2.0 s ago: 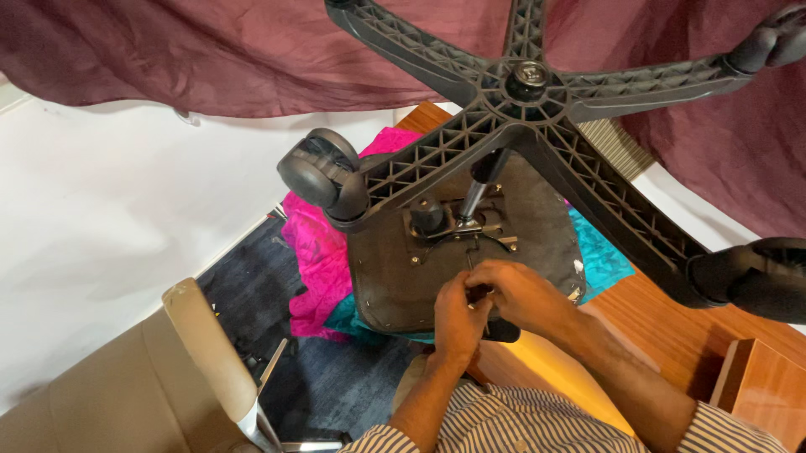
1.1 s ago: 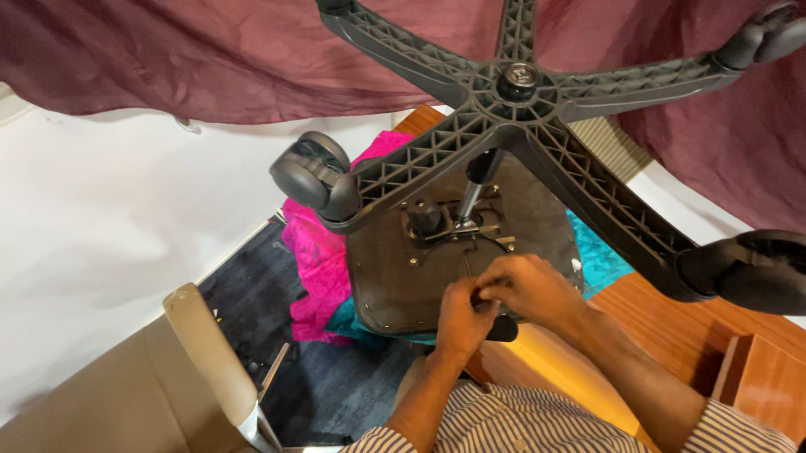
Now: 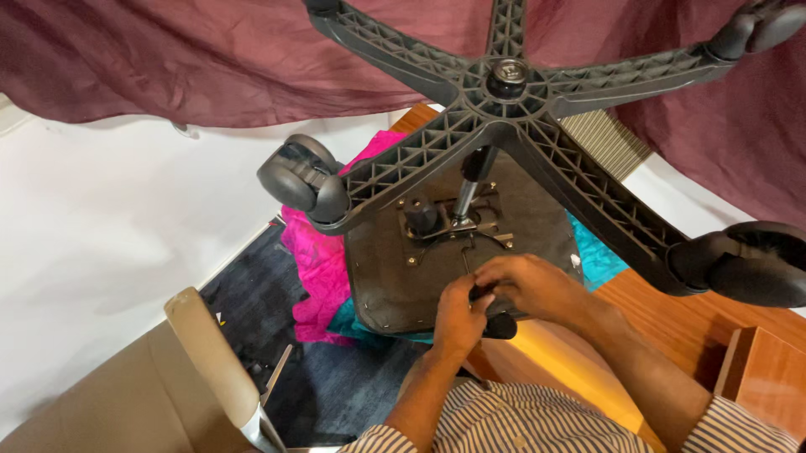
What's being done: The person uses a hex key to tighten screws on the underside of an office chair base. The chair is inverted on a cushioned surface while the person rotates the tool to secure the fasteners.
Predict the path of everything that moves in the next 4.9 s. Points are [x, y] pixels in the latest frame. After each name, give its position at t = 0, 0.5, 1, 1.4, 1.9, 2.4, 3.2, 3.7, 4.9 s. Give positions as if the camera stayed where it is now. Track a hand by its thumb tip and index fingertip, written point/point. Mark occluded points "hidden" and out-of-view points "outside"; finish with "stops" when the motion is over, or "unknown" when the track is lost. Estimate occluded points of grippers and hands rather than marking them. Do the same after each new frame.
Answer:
right hand: [490, 289]/[474, 276] [482, 290]/[473, 277] [485, 285]/[503, 280] [480, 283]/[497, 279] [480, 294]/[467, 276] [480, 283]/[489, 280] [474, 287]/[499, 283] [488, 294]/[476, 282] [474, 298]/[460, 277]

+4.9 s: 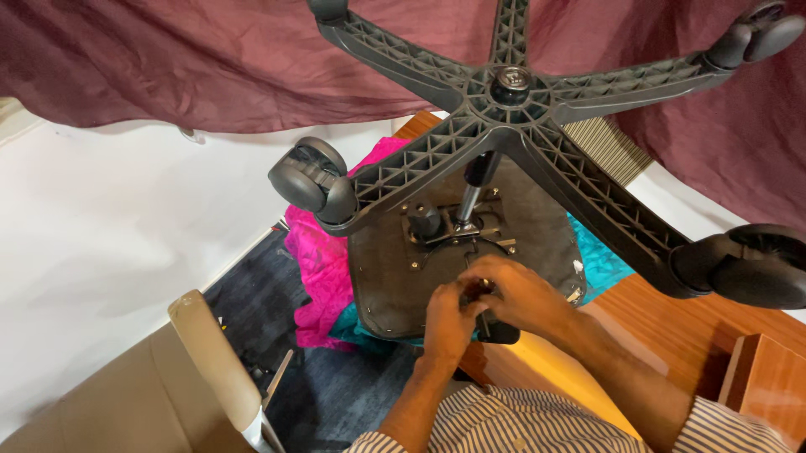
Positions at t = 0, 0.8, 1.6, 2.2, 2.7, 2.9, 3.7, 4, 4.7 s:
right hand: [475, 300]/[462, 279] [475, 302]/[472, 282] [479, 293]/[474, 279] [476, 295]/[473, 268] [478, 297]/[470, 284] [475, 296]/[485, 284] [481, 289]/[494, 282] [480, 289]/[474, 277] [475, 292]/[468, 275]

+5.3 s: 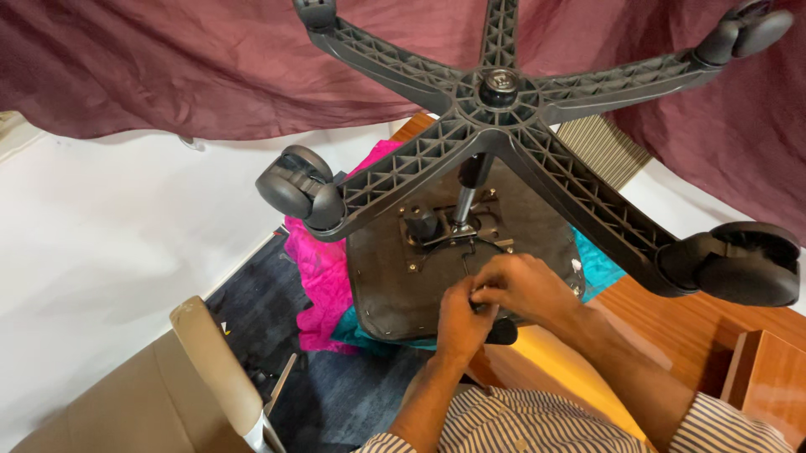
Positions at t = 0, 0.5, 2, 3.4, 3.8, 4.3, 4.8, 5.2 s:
left hand: [493, 296]/[487, 285] [494, 299]/[484, 279] [491, 304]/[483, 282] [483, 304]/[482, 288] [488, 303]/[482, 285] [490, 306]/[482, 297] [495, 306]/[482, 292] [485, 297]/[472, 290]
right hand: [478, 299]/[480, 288] [480, 290]/[498, 286] [486, 296]/[475, 285] [485, 305]/[491, 286] [487, 300]/[502, 285] [473, 287]/[503, 295] [487, 300]/[475, 288] [469, 288]/[503, 294]

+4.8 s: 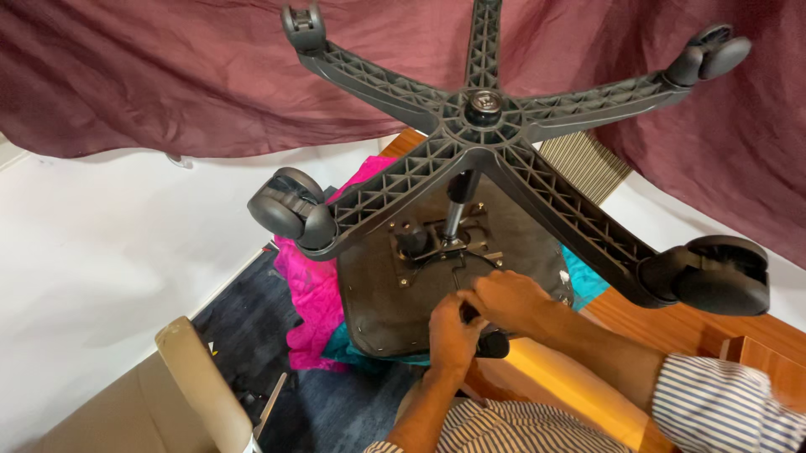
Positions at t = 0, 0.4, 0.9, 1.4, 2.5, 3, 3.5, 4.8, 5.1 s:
left hand: [487, 316]/[474, 302] [477, 307]/[464, 301] [478, 306]/[469, 296] [480, 305]/[472, 286] [477, 301]/[466, 287] [479, 305]/[472, 287] [481, 303]/[463, 280] [486, 315]/[481, 299] [483, 311]/[477, 290]
right hand: [479, 310]/[467, 298] [462, 299]/[495, 303] [469, 298]/[487, 294] [466, 301]/[471, 281] [470, 305]/[475, 292] [467, 308]/[454, 289] [471, 303]/[472, 288] [465, 292]/[477, 289] [470, 298]/[482, 291]

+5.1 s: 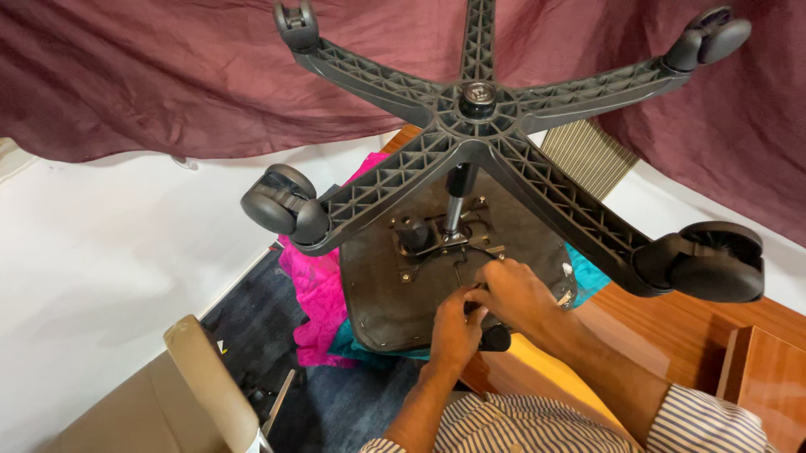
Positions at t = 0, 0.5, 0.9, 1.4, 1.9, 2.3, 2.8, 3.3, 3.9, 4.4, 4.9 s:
left hand: [485, 309]/[478, 288] [473, 303]/[461, 287] [481, 305]/[469, 294] [478, 308]/[461, 294] [484, 307]/[473, 292] [484, 307]/[473, 285] [479, 303]/[467, 287] [486, 308]/[473, 290] stops
right hand: [471, 296]/[483, 289] [465, 295]/[470, 276] [465, 295]/[467, 267] [470, 301]/[476, 285] [473, 296]/[465, 284] [476, 299]/[463, 289] [472, 297]/[465, 283] [476, 289]/[474, 282] [480, 302]/[458, 288] [475, 312]/[466, 301] [474, 298]/[481, 287]

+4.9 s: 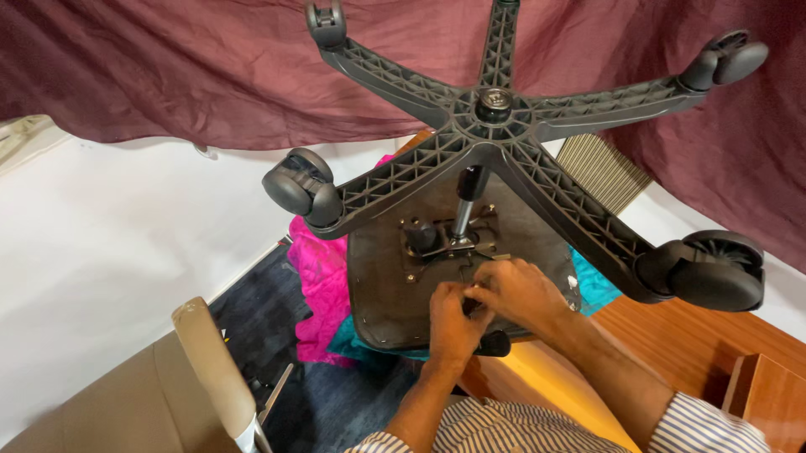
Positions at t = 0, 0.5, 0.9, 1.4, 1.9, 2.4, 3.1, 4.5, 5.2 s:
left hand: [488, 304]/[473, 289] [491, 309]/[484, 292] [491, 309]/[480, 293] [488, 308]/[473, 269] [491, 315]/[475, 287] [500, 316]/[483, 293] [491, 309]/[485, 287] [492, 312]/[481, 290] [481, 298]/[467, 273]
right hand: [476, 295]/[483, 284] [471, 296]/[479, 293] [472, 291]/[480, 285] [476, 307]/[462, 292] [474, 308]/[477, 295] [484, 298]/[490, 290] [480, 296]/[478, 280] [477, 300]/[494, 291] [471, 298]/[459, 272]

